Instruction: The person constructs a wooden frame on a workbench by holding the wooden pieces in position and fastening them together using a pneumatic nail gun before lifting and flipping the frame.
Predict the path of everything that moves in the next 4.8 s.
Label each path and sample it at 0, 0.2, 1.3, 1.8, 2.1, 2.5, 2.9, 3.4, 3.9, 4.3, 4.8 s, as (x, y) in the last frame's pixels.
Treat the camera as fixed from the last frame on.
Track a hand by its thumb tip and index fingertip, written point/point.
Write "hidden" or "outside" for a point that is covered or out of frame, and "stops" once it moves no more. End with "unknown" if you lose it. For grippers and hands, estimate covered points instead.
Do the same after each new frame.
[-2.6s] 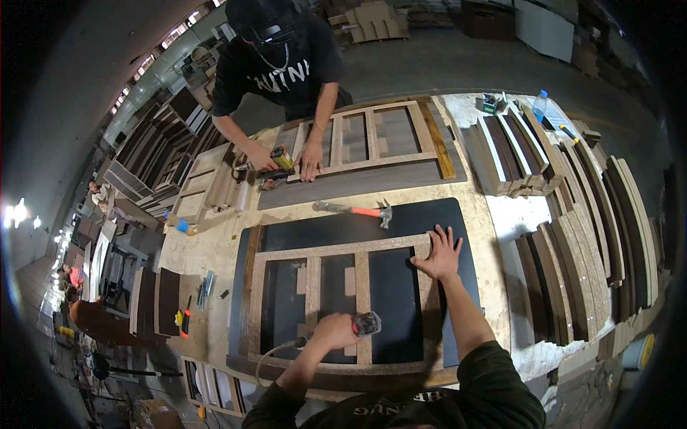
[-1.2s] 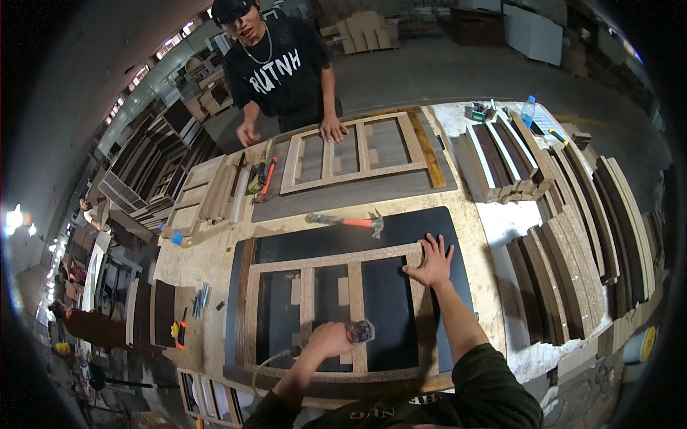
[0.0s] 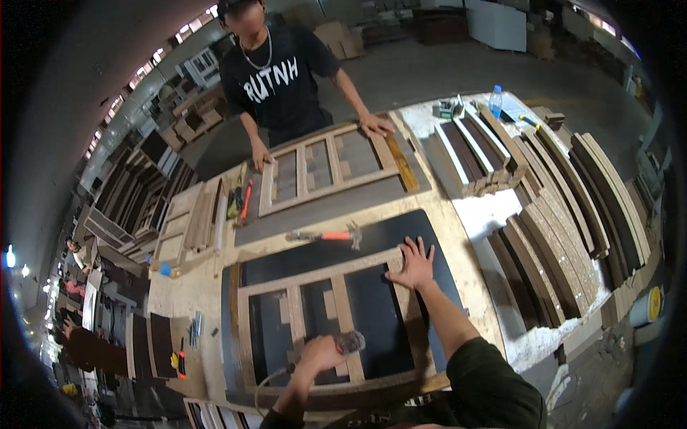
grey and red pneumatic nail gun: (346, 343) (346, 343) (334, 323) (367, 249) (364, 251) (365, 253) (368, 252) (371, 251) (375, 250) stops
left hand: (346, 356)/(334, 351) (347, 358)/(334, 353) (339, 338)/(335, 321) (372, 261)/(371, 254) (368, 262)/(365, 255) (369, 264)/(365, 257) (373, 263)/(370, 255) (375, 261)/(374, 252) (379, 263)/(375, 253) stops

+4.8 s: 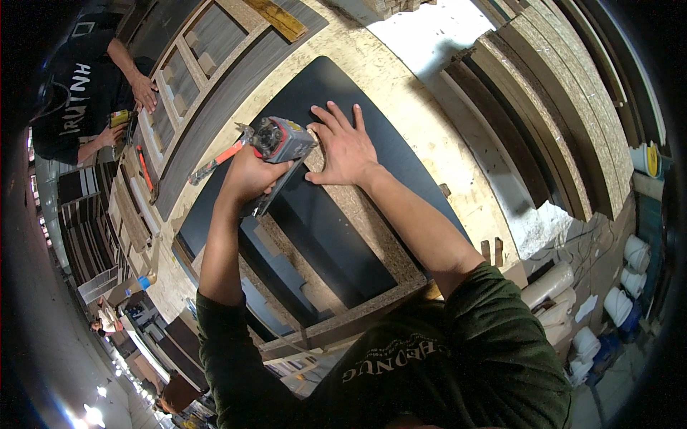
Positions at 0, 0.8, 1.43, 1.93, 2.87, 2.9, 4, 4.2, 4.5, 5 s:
grey and red pneumatic nail gun: (279, 146) (273, 146) (280, 149) (257, 321) (223, 337) (221, 335) (220, 343) stops
wooden frame with two crossbars: (283, 258) (283, 258) (283, 258) (283, 258) (285, 264) (285, 265) (284, 246) (287, 242) (254, 260) (232, 283)
left hand: (291, 165)/(281, 158) (285, 163)/(276, 158) (290, 162)/(279, 149) (276, 302)/(265, 292) (240, 323)/(224, 324) (238, 321)/(222, 323) (252, 292)/(227, 291) (251, 291)/(226, 289) (227, 306)/(201, 307) (205, 315)/(188, 321)

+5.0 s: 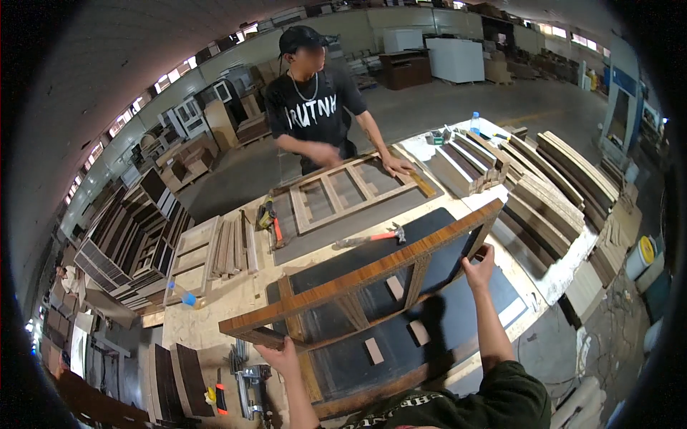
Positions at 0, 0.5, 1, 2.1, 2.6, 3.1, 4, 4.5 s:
wooden frame with two crossbars: (376, 287) (384, 298) (358, 284) (392, 329) (403, 327) (391, 315) (386, 313) (389, 309)
left hand: (283, 337)/(252, 336) (239, 337)/(226, 322) (250, 311)/(243, 298) (262, 385)/(272, 368) (282, 395)/(293, 367) (272, 376)/(274, 375) (318, 363)/(293, 352) (325, 357)/(300, 345)
right hand: (464, 256)/(478, 245) (500, 207)/(493, 197) (486, 183)/(479, 179) (535, 241)/(525, 234) (525, 307)/(519, 292) (488, 339)/(485, 307) (478, 292)/(494, 280) (469, 292)/(478, 278)

